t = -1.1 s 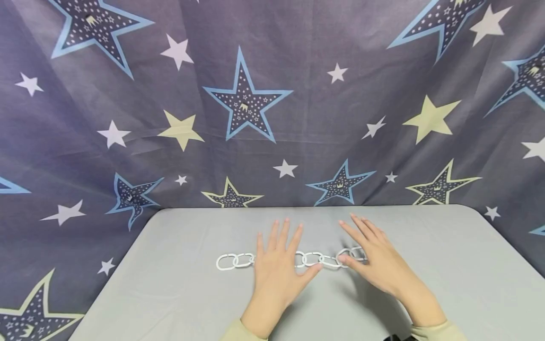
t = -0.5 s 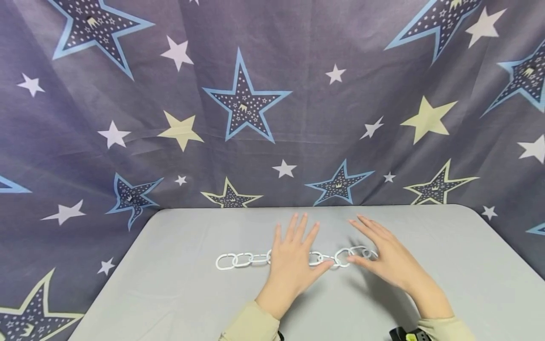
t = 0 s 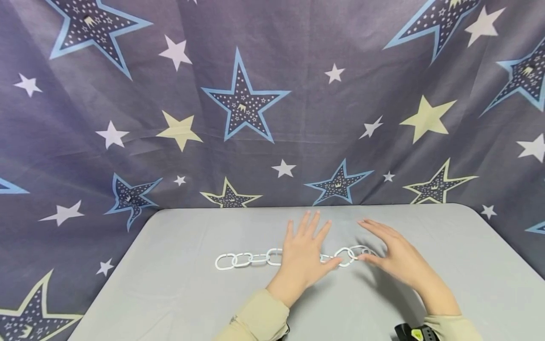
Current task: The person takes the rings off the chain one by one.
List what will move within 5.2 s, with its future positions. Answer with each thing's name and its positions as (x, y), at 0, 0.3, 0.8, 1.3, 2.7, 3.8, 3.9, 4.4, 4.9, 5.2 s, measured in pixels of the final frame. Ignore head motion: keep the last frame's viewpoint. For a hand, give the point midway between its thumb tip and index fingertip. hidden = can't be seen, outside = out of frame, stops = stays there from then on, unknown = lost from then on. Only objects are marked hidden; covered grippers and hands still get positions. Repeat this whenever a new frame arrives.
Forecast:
left hand: (330, 238) (339, 239) (348, 240) (350, 245) (351, 259) (348, 253) (350, 253) (352, 253) (350, 251) (347, 249)
right hand: (352, 238) (357, 239) (361, 241) (362, 245) (366, 265) (363, 249) (362, 249) (362, 244) stops

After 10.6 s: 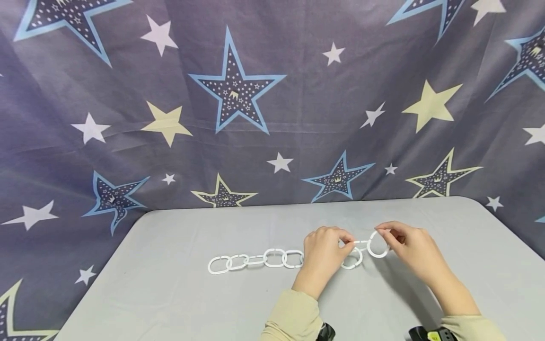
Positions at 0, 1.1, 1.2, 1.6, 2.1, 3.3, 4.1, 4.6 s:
white plastic C-ring: (379, 243) (389, 235) (390, 234) (393, 232) (393, 232) (384, 220) (381, 229) (379, 228)
right hand: (371, 229) (387, 221) (389, 220) (393, 220) (393, 220) (385, 212) (380, 222) (380, 222)

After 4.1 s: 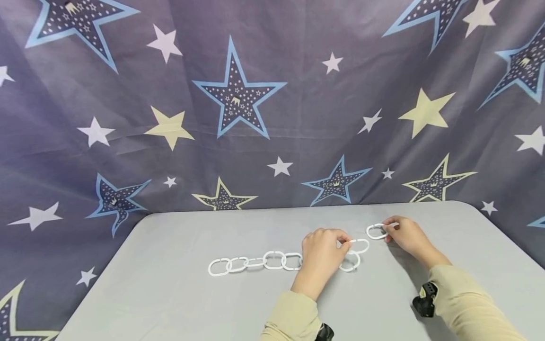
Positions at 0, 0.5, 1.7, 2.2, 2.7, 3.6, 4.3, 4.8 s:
white plastic ring chain: (283, 260) (283, 260) (282, 260) (279, 260) (277, 260) (277, 259) (272, 259) (270, 260)
white plastic C-ring: (358, 245) (358, 245) (358, 246) (352, 247) (352, 246) (353, 244) (348, 242) (346, 245)
left hand: (345, 240) (346, 239) (345, 240) (338, 241) (339, 239) (340, 238) (334, 239) (333, 243)
right hand: (378, 225) (377, 224) (378, 231) (364, 233) (345, 244) (333, 248) (335, 248) (337, 246)

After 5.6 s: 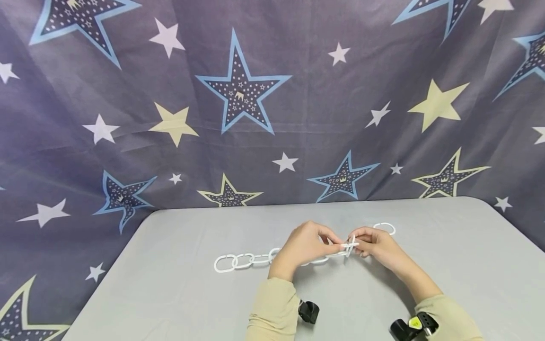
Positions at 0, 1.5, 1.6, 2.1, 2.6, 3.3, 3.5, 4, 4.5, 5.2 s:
white plastic ring chain: (274, 256) (273, 256) (274, 256) (272, 256) (272, 255) (277, 257) (277, 257) (270, 259) (296, 259) (291, 258)
white plastic C-ring: (348, 246) (340, 248) (339, 248) (335, 242) (336, 240) (341, 238) (336, 234) (325, 228) (323, 225) (325, 223)
left hand: (338, 245) (332, 244) (332, 243) (327, 239) (325, 237) (329, 231) (327, 229) (315, 224) (310, 223) (312, 220)

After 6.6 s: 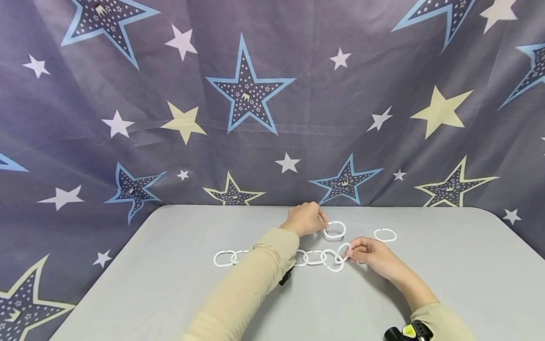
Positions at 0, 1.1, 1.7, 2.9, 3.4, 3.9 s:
white plastic ring chain: (299, 258) (263, 256) (269, 254) (309, 257) (296, 257) (290, 257)
white plastic C-ring: (335, 229) (348, 234) stops
left hand: (322, 224) (335, 229) (334, 231) (327, 229) (322, 225) (325, 230)

